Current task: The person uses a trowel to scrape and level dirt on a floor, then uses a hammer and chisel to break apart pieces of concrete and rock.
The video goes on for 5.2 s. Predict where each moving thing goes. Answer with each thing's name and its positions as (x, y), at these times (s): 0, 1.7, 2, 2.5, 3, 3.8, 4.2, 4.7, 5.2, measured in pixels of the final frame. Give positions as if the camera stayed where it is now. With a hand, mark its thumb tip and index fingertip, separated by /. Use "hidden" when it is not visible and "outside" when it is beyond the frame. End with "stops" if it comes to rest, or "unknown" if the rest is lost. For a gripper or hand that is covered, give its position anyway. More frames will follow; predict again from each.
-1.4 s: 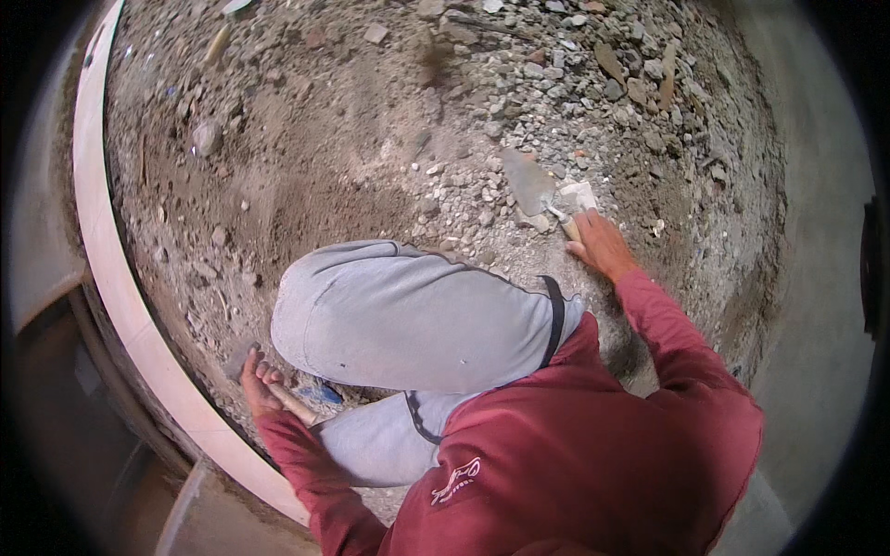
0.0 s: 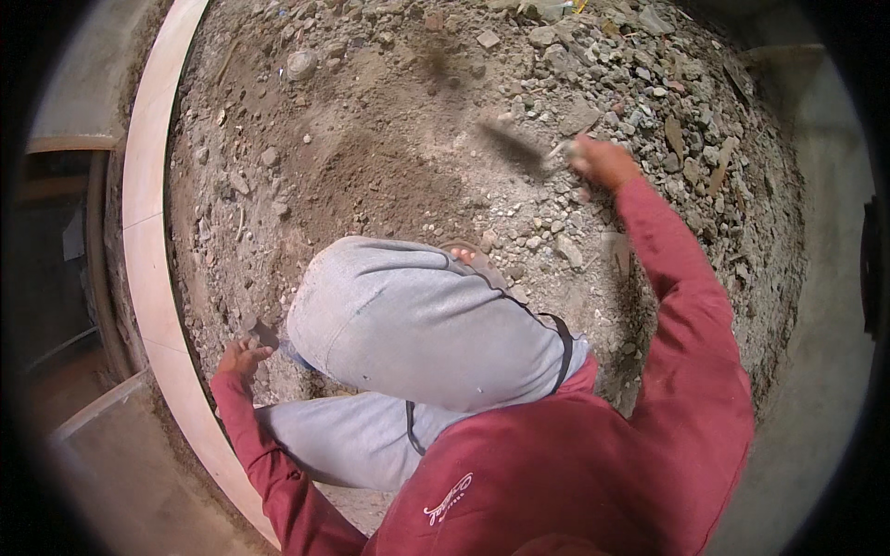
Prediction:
steel trowel with wooden handle: (535, 153) (470, 48) (343, 169) (310, 129) (332, 27) (336, 110) (402, 250) (320, 236) (324, 74)
small sledgehammer with wooden handle: (257, 339) (260, 365) (263, 357) (267, 403) (281, 448) (269, 426) (269, 413) (269, 396) (275, 413)
left hand: (265, 357)/(261, 347) (272, 386)/(265, 380) (274, 386)/(268, 380) (281, 421)/(270, 418) (293, 459)/(283, 460) (283, 446)/(272, 442) (284, 433)/(273, 429) (282, 414)/(272, 411) (288, 429)/(275, 424)
right hand: (572, 153)/(575, 138) (491, 66)/(510, 55) (374, 148)/(376, 134) (334, 123)/(334, 110) (337, 38)/(348, 24) (361, 123)/(374, 113) (420, 223)/(416, 211) (329, 206)/(336, 211) (336, 83)/(350, 70)

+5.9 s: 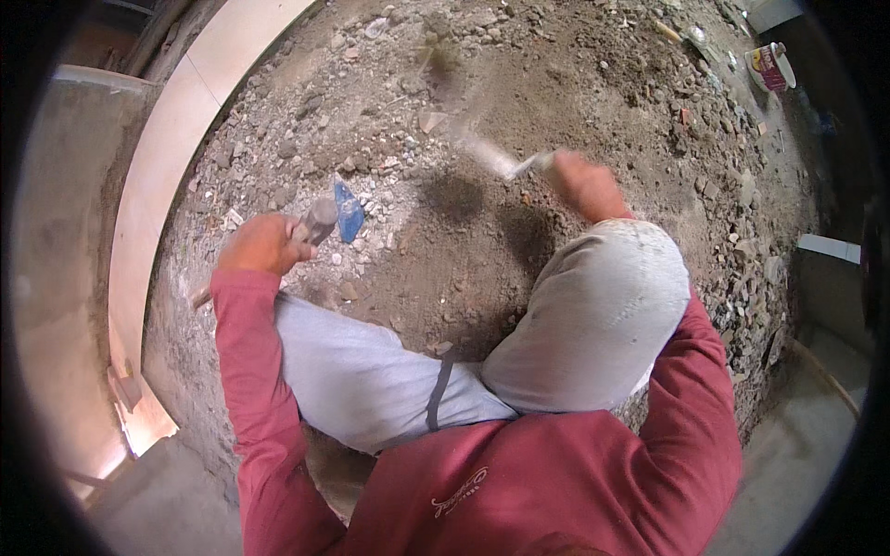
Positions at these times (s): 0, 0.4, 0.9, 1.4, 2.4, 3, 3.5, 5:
steel trowel with wooden handle: (503, 164) (579, 110) (590, 115) (620, 125) (666, 468) (712, 392) (751, 367) (548, 493)
small sledgehammer with wooden handle: (316, 222) (331, 220) (334, 215) (322, 213) (654, 5) (707, 148) (659, 118) (649, 130)
left hand: (309, 256)/(298, 240) (323, 251)/(310, 235) (325, 252)/(307, 228) (322, 247)/(307, 231) outside (704, 144)/(710, 136) (648, 131)/(651, 123) (636, 140)/(641, 125)
right hand: (565, 172)/(569, 167) (610, 150)/(621, 145) (616, 132)/(627, 129) (646, 146)/(656, 144) (657, 455)/(656, 464) (695, 381)/(699, 391) (721, 361)/(729, 363) (545, 480)/(540, 487)

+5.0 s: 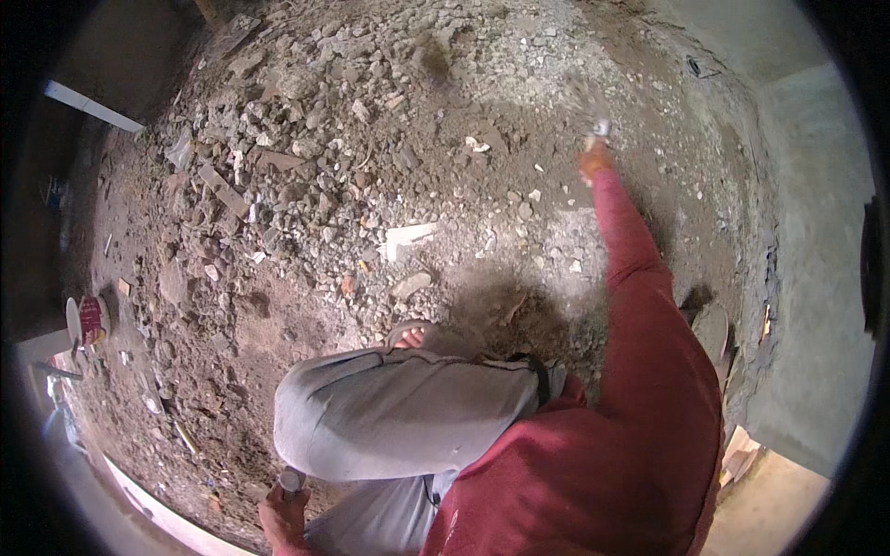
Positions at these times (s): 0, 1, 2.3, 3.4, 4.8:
steel trowel with wooden handle: (599, 133) (465, 159) (246, 304) (232, 291) (306, 160)
small sledgehammer with wooden handle: (291, 484) (300, 497) (311, 517) (303, 494) (316, 514)
broken white tile strip: (410, 239) (410, 239) (410, 239) (273, 346) (279, 346)
left hand: (308, 489)/(296, 488) (310, 509)/(297, 513) (321, 526)/(308, 530) (311, 513)/(309, 511) (323, 520)/(316, 529)
right hand: (589, 152)/(599, 146) (454, 210)/(464, 183) (284, 341)/(282, 313) (254, 327)/(254, 315) (314, 195)/(317, 173)

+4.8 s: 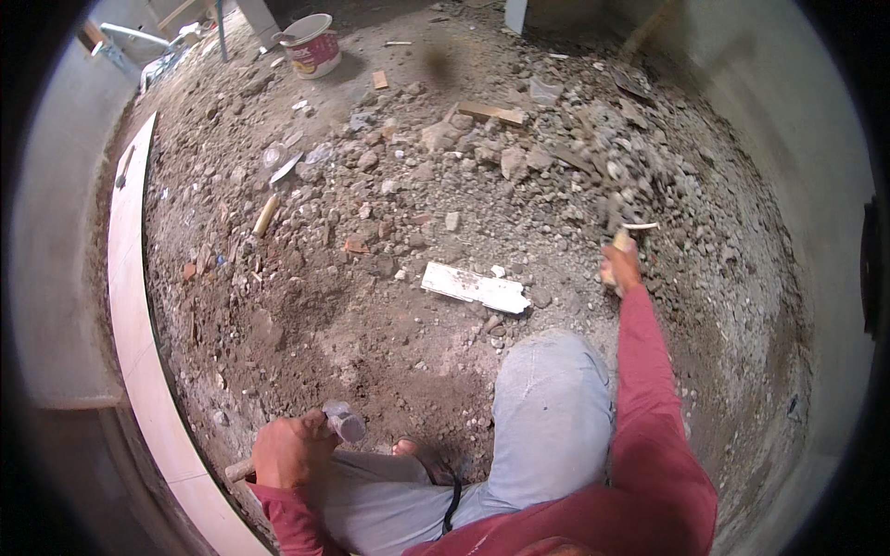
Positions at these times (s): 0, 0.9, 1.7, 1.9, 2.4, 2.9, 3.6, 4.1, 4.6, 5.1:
steel trowel with wooden handle: (626, 227) (747, 300) (562, 128) (453, 120) (739, 332) (560, 179) (593, 268) (504, 151) (669, 227) (523, 142)
small sledgehammer with wooden handle: (339, 425) (319, 387) (326, 390) (340, 371) (319, 395) (368, 375) (346, 406) (337, 394) (316, 401) (396, 352)
left hand: (338, 436)/(317, 433) (326, 409)/(309, 398) (330, 405)/(311, 393) (336, 389)/(320, 381) (318, 410)/(301, 404) (366, 399)/(350, 383) (341, 425)/(321, 410) (336, 417)/(316, 404) (330, 410)/(313, 398) (397, 373)/(377, 360)
right hand: (606, 248)/(617, 239) (729, 297)/(736, 298) (559, 162)/(560, 151) (489, 163)/(481, 149) (714, 346)/(723, 344) (544, 226)/(553, 206) (565, 299)/(582, 284) (528, 216)/(529, 191) (668, 252)/(679, 248) (526, 186)/(527, 171)

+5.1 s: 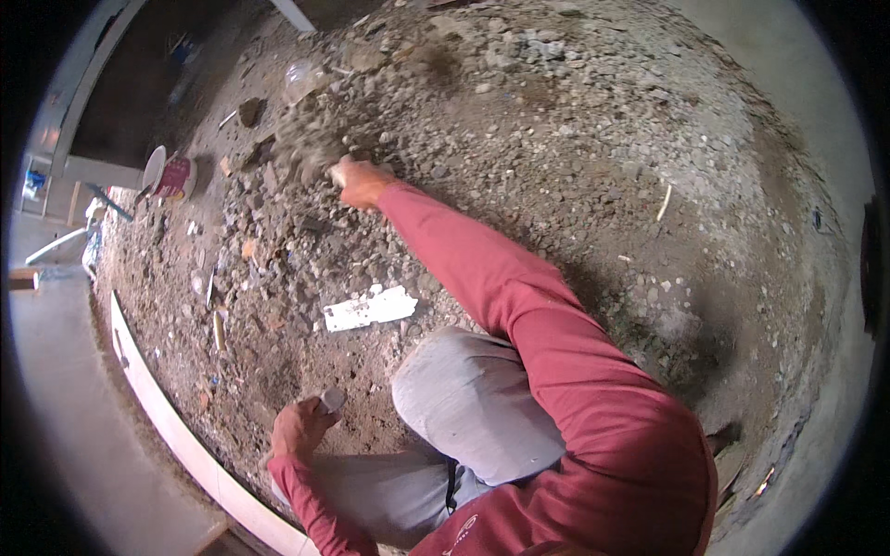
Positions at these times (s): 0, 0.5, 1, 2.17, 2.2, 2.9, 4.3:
steel trowel with wooden handle: (325, 157) (572, 127) (361, 201) (353, 243) (347, 246) (539, 223) (607, 205)
small sledgehammer with wooden handle: (330, 402) (325, 448) (315, 462) (318, 472) (318, 472) (328, 477) (317, 469)
left hand: (337, 419)/(321, 415) (329, 464)/(313, 459) (321, 479)/(307, 474) (321, 485)/(307, 485) (320, 485)/(306, 485) (328, 489)/(316, 488) (325, 477)/(311, 474)
right hand: (352, 195)/(351, 175) (546, 169)/(562, 157) (355, 242)/(369, 216) (353, 288)/(364, 265) (347, 291)/(357, 266) (529, 276)/(537, 267) (608, 247)/(622, 232)

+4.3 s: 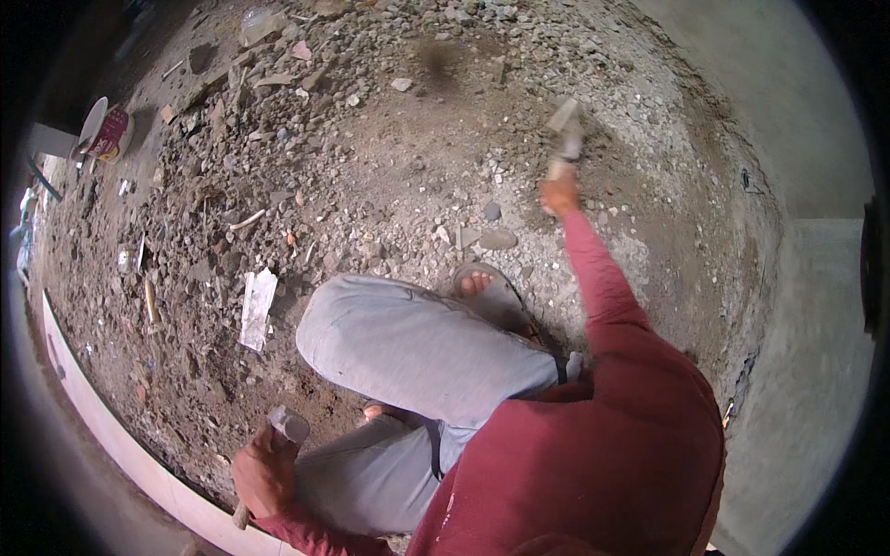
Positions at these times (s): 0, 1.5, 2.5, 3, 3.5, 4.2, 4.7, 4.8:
steel trowel with wooden handle: (569, 143) (671, 188) (684, 222) (642, 116) (613, 144) (690, 175) (656, 48) (621, 34)
small sledgehammer with wooden handle: (286, 427) (330, 201) (413, 212) (441, 216) (407, 225) (576, 101) stops
left hand: (297, 435)/(280, 434) (318, 230)/(299, 215) (405, 247)/(388, 242) (437, 240)/(415, 233) (405, 258)/(385, 247) (559, 128)/(542, 100) (569, 125)/(549, 103) (568, 125)/(547, 103)
right hand: (571, 181)/(582, 169) (644, 197)/(649, 199) (651, 216)/(651, 227) (609, 126)/(608, 136) (587, 157)/(590, 159) (673, 187)/(680, 192) (645, 60)/(655, 62) (616, 52)/(620, 55)

